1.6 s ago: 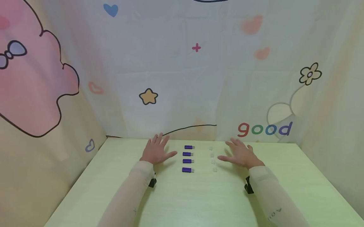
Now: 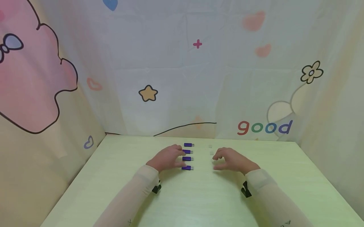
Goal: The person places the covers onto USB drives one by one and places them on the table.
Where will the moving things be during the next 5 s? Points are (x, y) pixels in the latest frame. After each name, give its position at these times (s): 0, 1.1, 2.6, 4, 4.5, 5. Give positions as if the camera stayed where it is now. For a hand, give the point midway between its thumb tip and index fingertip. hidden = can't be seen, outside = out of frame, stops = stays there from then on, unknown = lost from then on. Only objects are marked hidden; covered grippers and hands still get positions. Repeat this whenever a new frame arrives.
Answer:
clear USB cap: (214, 168) (214, 167) (213, 167) (205, 163) (202, 162) (200, 162)
right hand: (212, 162) (213, 165) (212, 166) (204, 161) (201, 160) (199, 161)

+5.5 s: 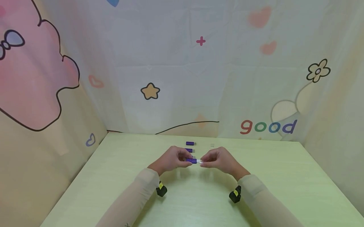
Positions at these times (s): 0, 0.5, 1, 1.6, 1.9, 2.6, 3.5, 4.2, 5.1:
purple USB drive: (193, 161) (193, 161) (194, 161) (194, 161) (194, 162) (196, 163) (198, 166) stops

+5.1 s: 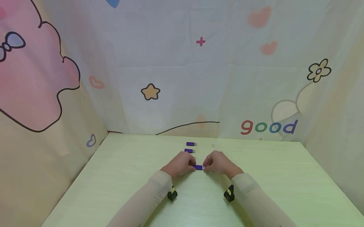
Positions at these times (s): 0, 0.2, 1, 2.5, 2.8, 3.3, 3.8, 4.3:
left hand: (196, 165) (196, 165) (192, 155) (189, 157) stops
right hand: (203, 166) (204, 166) (210, 157) (212, 158) stops

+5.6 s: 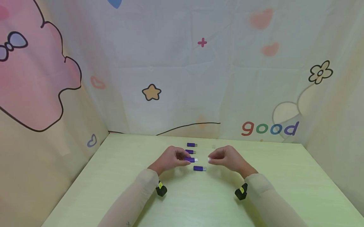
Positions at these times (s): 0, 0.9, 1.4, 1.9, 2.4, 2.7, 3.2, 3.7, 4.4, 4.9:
purple USB drive: (191, 160) (195, 160) (195, 161) (196, 161) (196, 160) (196, 160) (197, 159) stops
clear USB cap: (209, 159) (204, 160) (203, 161) (202, 161) (201, 160) (201, 160) (202, 160) stops
left hand: (191, 159) (195, 159) (195, 159) (195, 159) (195, 159) (196, 159) stops
right hand: (208, 157) (203, 159) (203, 160) (202, 160) (201, 160) (201, 159) stops

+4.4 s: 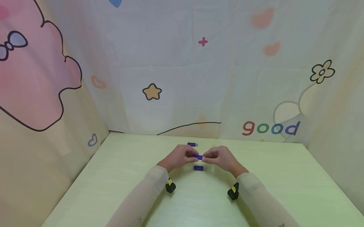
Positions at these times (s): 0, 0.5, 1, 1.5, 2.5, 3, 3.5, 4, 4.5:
left hand: (198, 156) (198, 157) (198, 158) (197, 160) (197, 159) (197, 159) (194, 153) (193, 150) (191, 148)
right hand: (202, 156) (203, 157) (204, 159) (204, 159) (204, 160) (205, 160) (206, 156) (209, 152) (213, 151)

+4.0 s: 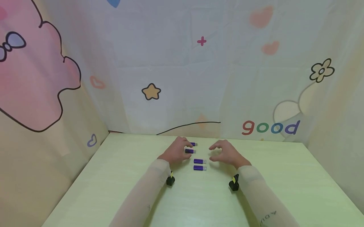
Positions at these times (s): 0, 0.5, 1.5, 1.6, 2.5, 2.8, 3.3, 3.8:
right hand: (209, 152) (212, 151) (214, 152) (214, 153) (214, 155) stops

